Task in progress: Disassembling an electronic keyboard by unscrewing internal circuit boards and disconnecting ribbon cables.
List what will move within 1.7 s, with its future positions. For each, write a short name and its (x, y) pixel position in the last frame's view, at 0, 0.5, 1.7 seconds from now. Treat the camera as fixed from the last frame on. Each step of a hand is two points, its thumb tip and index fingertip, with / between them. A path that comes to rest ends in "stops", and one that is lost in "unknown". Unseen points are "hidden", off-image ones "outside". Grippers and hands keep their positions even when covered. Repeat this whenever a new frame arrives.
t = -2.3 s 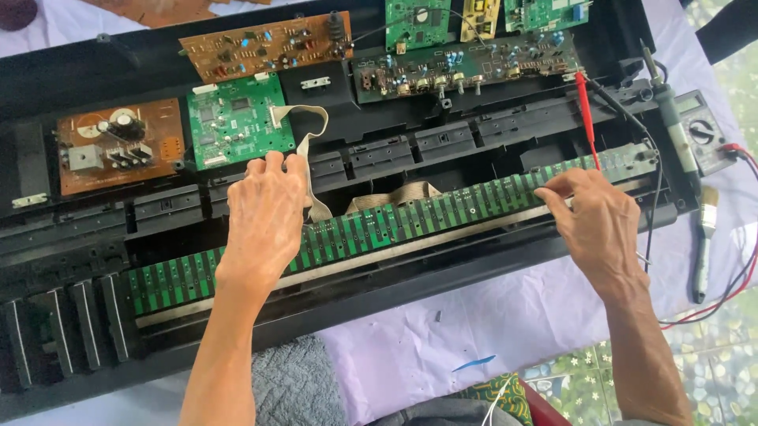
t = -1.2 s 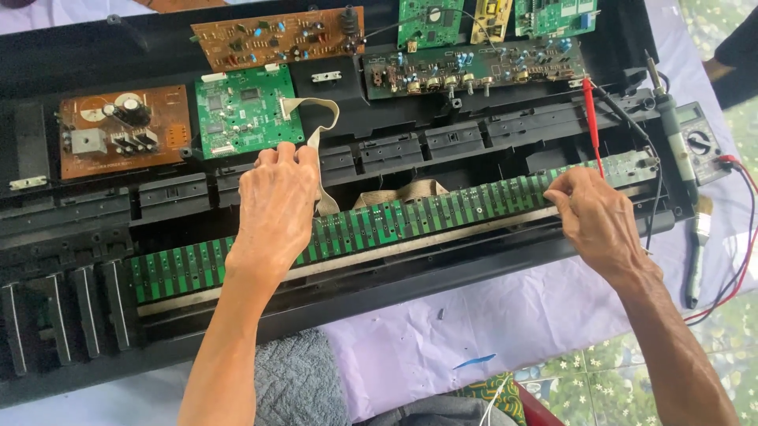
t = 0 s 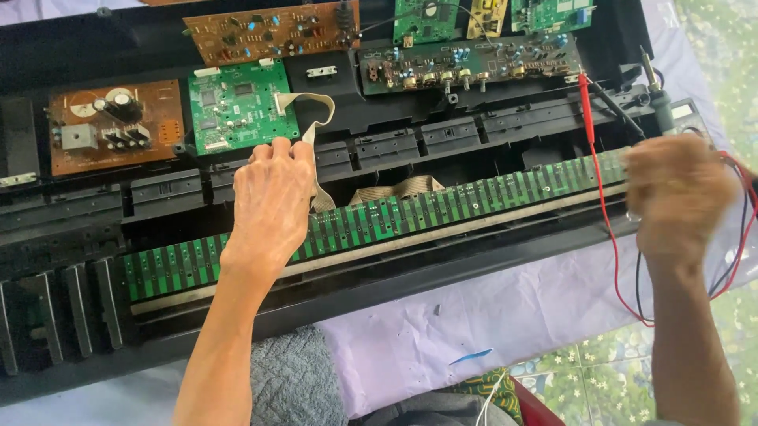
clear-handled screwdriver: (634, 214) (611, 181) (602, 182)
right hand: (649, 153)/(638, 158) (739, 132)/(696, 137) (717, 131)/(680, 136)

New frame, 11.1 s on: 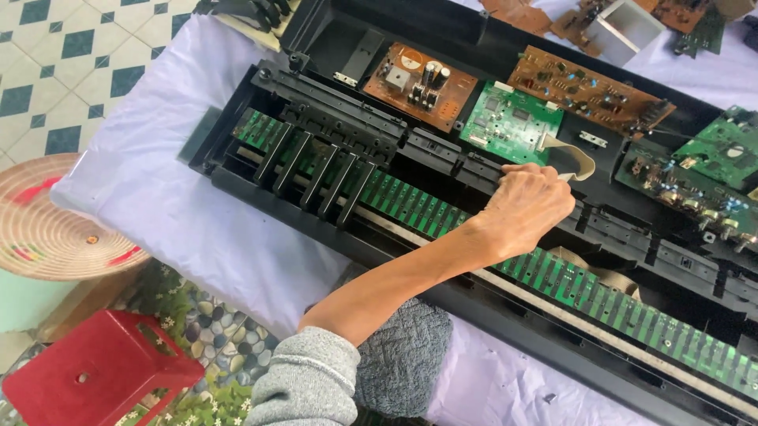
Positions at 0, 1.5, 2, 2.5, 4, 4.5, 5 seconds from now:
left hand: (518, 205)/(537, 190) (524, 196)/(537, 184) (529, 189)/(537, 183) (529, 193)/(545, 188) (533, 209)/(541, 192) stops

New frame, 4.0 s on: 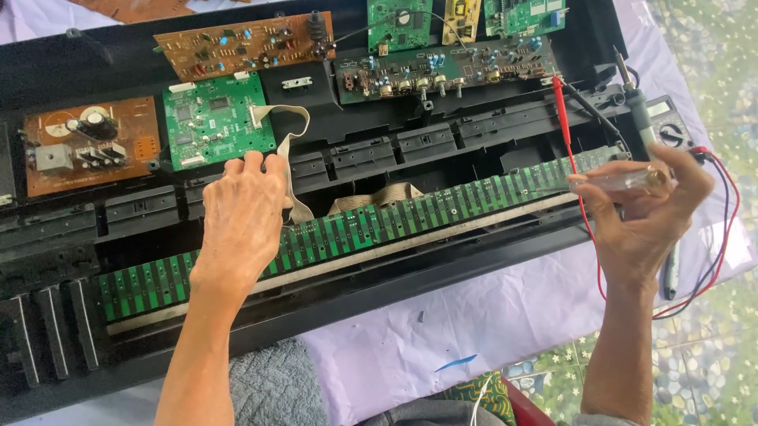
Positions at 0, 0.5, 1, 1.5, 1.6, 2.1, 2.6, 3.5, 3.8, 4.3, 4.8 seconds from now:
clear-handled screwdriver: (604, 183) (597, 169) (585, 169) (591, 166) (592, 168) (585, 171) (586, 173) (598, 164) (571, 170) (575, 174) (577, 177)
right hand: (574, 186)/(648, 160) (580, 158)/(661, 151) (574, 159)/(635, 143) (590, 157)/(628, 131) (590, 154)/(638, 133) (582, 160)/(641, 143) (589, 163)/(634, 141) (569, 156)/(608, 138) (544, 155)/(580, 132) (535, 169)/(544, 146) (553, 184)/(569, 162)

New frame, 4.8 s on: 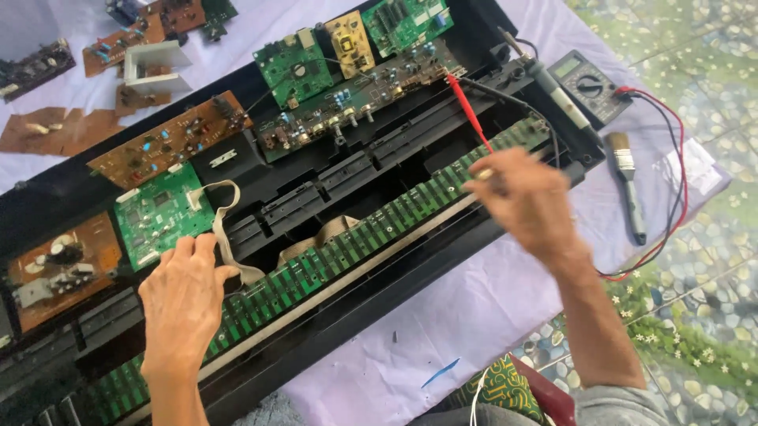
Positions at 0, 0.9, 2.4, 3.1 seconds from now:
clear-handled screwdriver: (488, 176) (479, 205) stops
right hand: (470, 188)/(475, 164) (451, 196)/(458, 188) (463, 192)/(451, 186) (463, 207)/(461, 196)

